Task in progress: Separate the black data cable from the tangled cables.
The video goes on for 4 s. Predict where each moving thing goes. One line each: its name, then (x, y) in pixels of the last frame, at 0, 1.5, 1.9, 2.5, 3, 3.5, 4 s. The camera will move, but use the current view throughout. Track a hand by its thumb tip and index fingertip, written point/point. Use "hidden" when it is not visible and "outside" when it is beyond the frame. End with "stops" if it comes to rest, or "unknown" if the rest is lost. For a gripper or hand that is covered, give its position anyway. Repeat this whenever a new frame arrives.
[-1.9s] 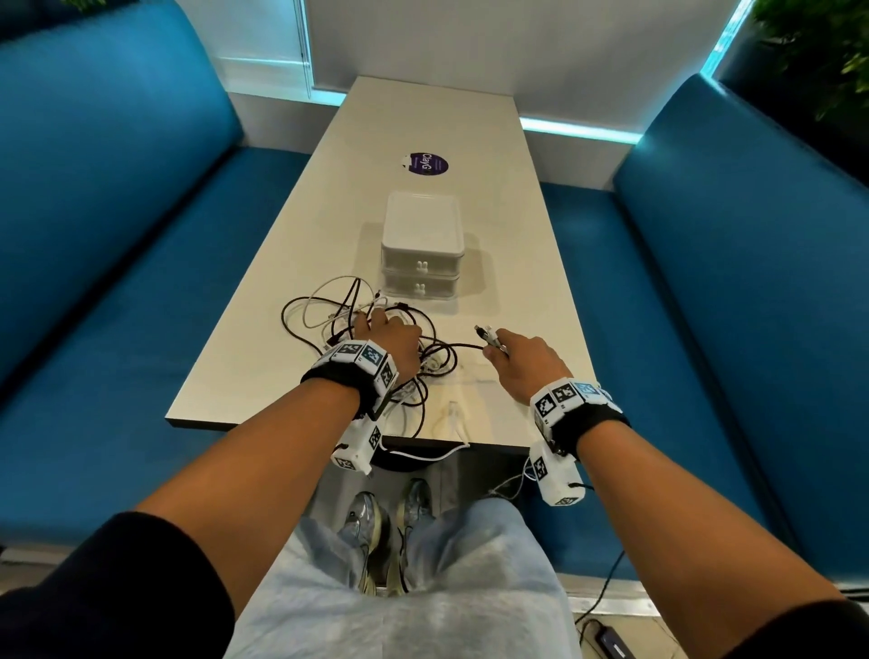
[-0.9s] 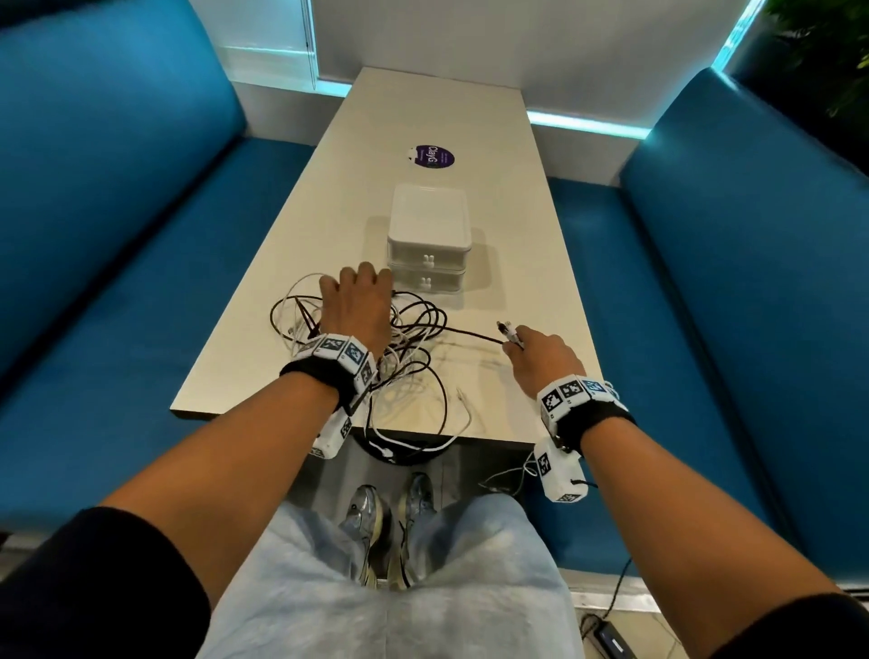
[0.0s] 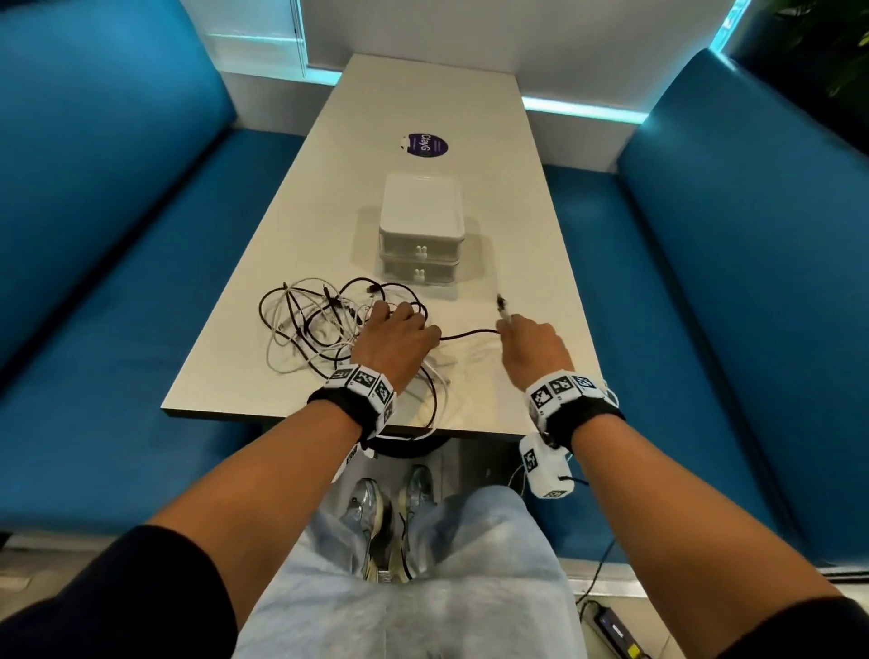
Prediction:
black data cable: (475, 332) (463, 323) (473, 324) (488, 306) (515, 290) (510, 294) (521, 293)
left hand: (421, 340)/(428, 339) (416, 360)/(433, 326) (393, 346)/(424, 320) (402, 349)/(397, 340) (402, 348)/(412, 345) (393, 347)/(395, 338) (428, 350)/(431, 307)
right hand: (506, 323)/(511, 336) (454, 329)/(464, 353) (497, 318)/(507, 329) (530, 346)/(536, 348) (459, 341)/(447, 325) (486, 326)/(495, 329) (508, 345)/(514, 354)

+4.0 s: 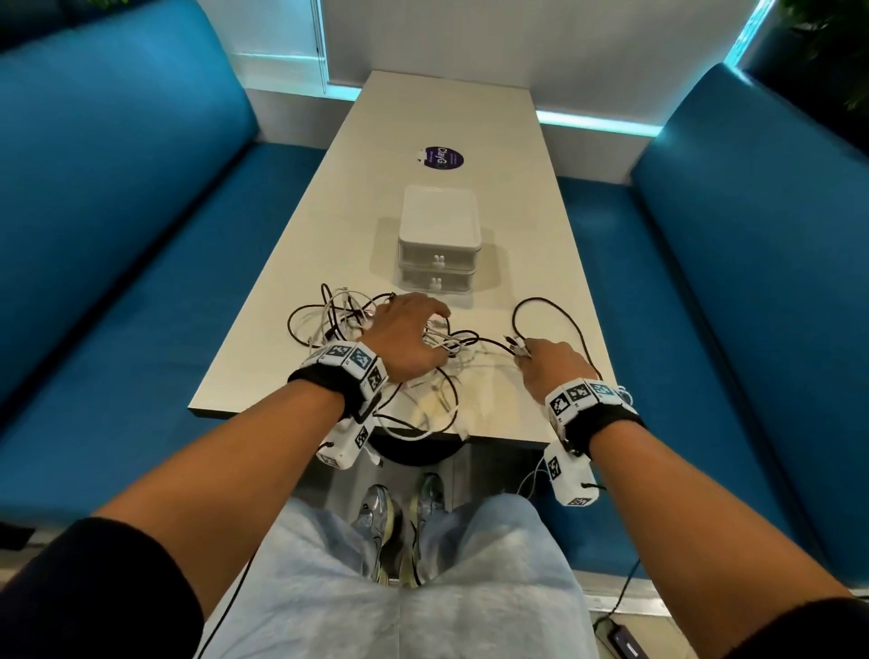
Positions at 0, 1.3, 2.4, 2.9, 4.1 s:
tangle of black and white cables: (360, 330) (355, 332) (351, 336) (349, 338) (346, 350)
black data cable: (536, 302) (534, 297) (541, 304) (538, 303) (574, 327)
left hand: (445, 357)/(448, 314) (455, 355)/(458, 347) (448, 356)/(461, 348) (459, 356)/(456, 350) (463, 355)/(464, 353)
right hand: (523, 353)/(528, 362) (481, 353)/(491, 365) (482, 358)/(482, 348) (491, 351)/(503, 364) (484, 359)/(489, 369)

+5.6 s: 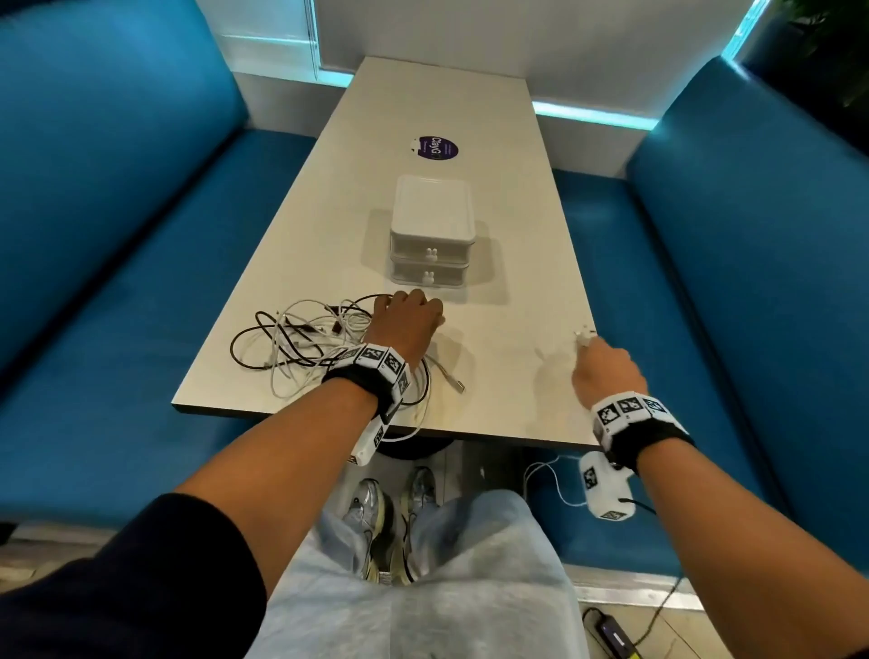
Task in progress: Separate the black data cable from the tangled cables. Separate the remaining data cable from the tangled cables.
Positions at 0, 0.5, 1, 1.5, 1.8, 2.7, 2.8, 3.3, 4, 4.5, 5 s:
tangle of black and white cables: (323, 345) (324, 342) (323, 342) (358, 350) (355, 343) (377, 328) (380, 329) (413, 335) (408, 343) (391, 352) (386, 350)
black data cable: (587, 340) (588, 339) (597, 361) (591, 367) (597, 359) (599, 371) (596, 369) (596, 361) (603, 373) stops
white data cable: hidden hidden hidden hidden hidden hidden hidden hidden hidden (437, 358) (479, 338)
left hand: (437, 312)/(433, 311) (446, 315)/(436, 297) (434, 300)/(428, 289) (387, 313)/(390, 304) (394, 346)/(398, 331) (408, 342)/(389, 340) (413, 337)/(398, 340) (412, 306)/(408, 287) (401, 405)/(398, 379) (429, 321)/(432, 333) (457, 317)/(464, 329)
right hand: (594, 357)/(596, 361) (588, 360)/(603, 368) (500, 345)/(504, 354) (472, 358)/(486, 360) (524, 330)/(526, 336) (432, 390)/(438, 389) (431, 391)/(439, 392) (497, 318)/(508, 328) (518, 351)/(525, 351) (519, 361)/(525, 359) (529, 334)/(536, 342)

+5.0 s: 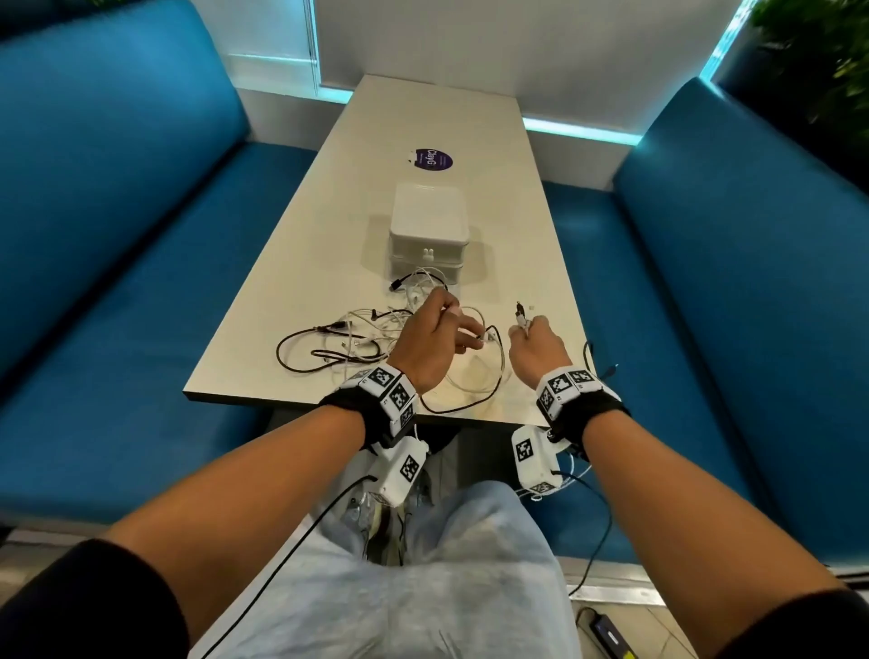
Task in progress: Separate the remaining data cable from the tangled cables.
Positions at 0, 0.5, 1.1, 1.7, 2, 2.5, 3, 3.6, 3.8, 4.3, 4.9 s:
black data cable: (591, 361) (591, 357) (591, 362) (591, 366) (591, 369) (510, 349) (594, 373) (593, 375) (591, 375) (554, 365) (588, 380)
white data cable: (472, 326) (482, 332) (490, 352) (453, 337) (446, 358) (487, 356) (487, 336) (473, 364) (467, 372) (534, 375) (527, 342)
left hand: (453, 307)/(459, 317) (441, 305)/(453, 313) (473, 390)/(461, 399) (450, 375)/(446, 381) (438, 375)/(431, 382) (429, 354)/(423, 362) (456, 387)/(438, 373) (443, 378)/(452, 359) (441, 379)/(438, 374) (426, 380)/(441, 374) (424, 382)/(428, 382)
right hand: (519, 326)/(526, 335) (504, 318)/(489, 345) (490, 358)/(502, 366) (449, 337)/(457, 355) (440, 359)/(455, 387) (525, 353)/(536, 362) (479, 351)/(478, 353) (463, 374)/(466, 368) (472, 374)/(479, 365) (579, 372)/(577, 372) (468, 386)/(469, 378)

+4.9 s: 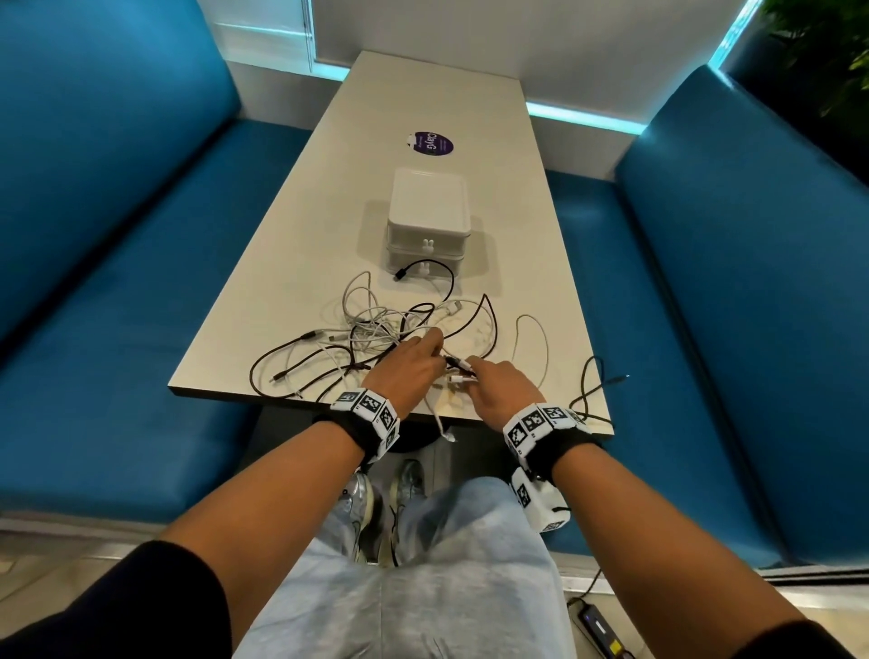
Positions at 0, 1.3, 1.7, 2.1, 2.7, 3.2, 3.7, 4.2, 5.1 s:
tangle of black and white cables: (380, 333) (387, 331) (382, 328) (388, 324) (384, 323) (392, 323) (402, 322) (402, 320) (398, 316)
black data cable: (592, 380) (459, 366) (504, 352) (580, 366) (479, 359) (506, 362) (529, 364) (581, 374) (525, 319)
white data cable: (530, 340) (510, 346) (519, 345) (533, 365) (533, 339) (533, 349) (541, 356) (587, 372) (534, 330)
left hand: (422, 378)/(425, 379) (433, 362)/(436, 341) (422, 351)/(423, 345) (424, 354)/(421, 347) (425, 358)/(429, 361) (419, 350)/(424, 351) (428, 369)/(449, 334) (405, 361)/(425, 326) (409, 359)/(426, 334)
right hand: (467, 384)/(468, 376) (449, 380)/(464, 396) (505, 362)/(506, 371) (588, 376)/(595, 385) (493, 368)/(486, 333) (518, 371)/(516, 371) (531, 369)/(538, 377) (608, 391)/(607, 396) (532, 338)/(518, 353)

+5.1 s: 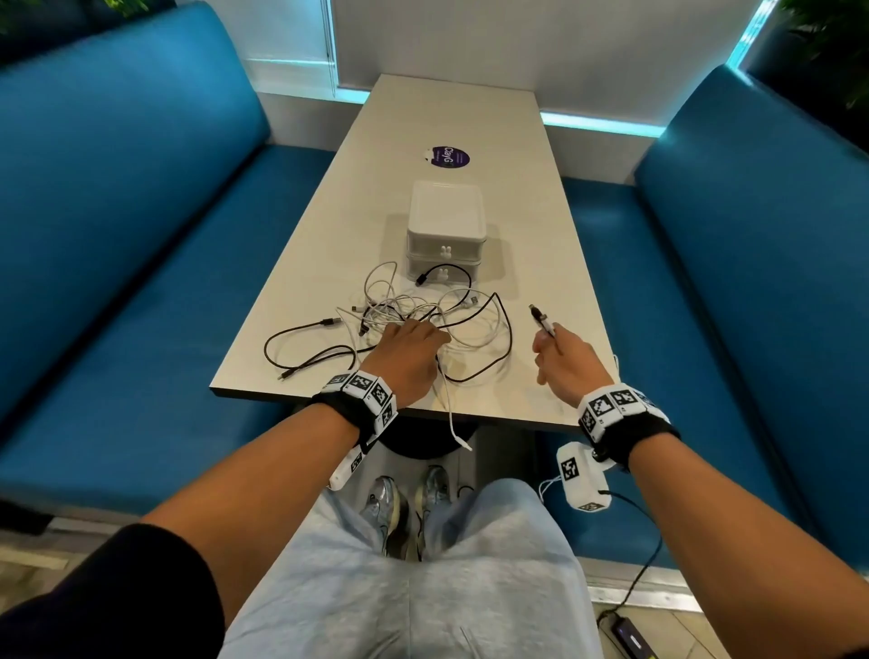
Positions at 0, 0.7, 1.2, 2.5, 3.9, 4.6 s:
tangle of black and white cables: (418, 319) (410, 326) (417, 322) (435, 318) (451, 326) (450, 326)
black data cable: (540, 318) (476, 340) (467, 349) (581, 397) (518, 320) (505, 328)
white data cable: (550, 329) (486, 347) (476, 356) (433, 363) (533, 319) (512, 336)
left hand: (430, 359)/(446, 336) (326, 342)/(319, 338) (345, 366)/(333, 377) (405, 372)/(380, 371) (443, 342)/(441, 341) (423, 354)/(425, 353)
right hand: (549, 336)/(535, 351) (480, 356)/(481, 368) (473, 361)/(476, 376) (428, 374)/(432, 365) (531, 332)/(540, 336) (513, 341)/(519, 358)

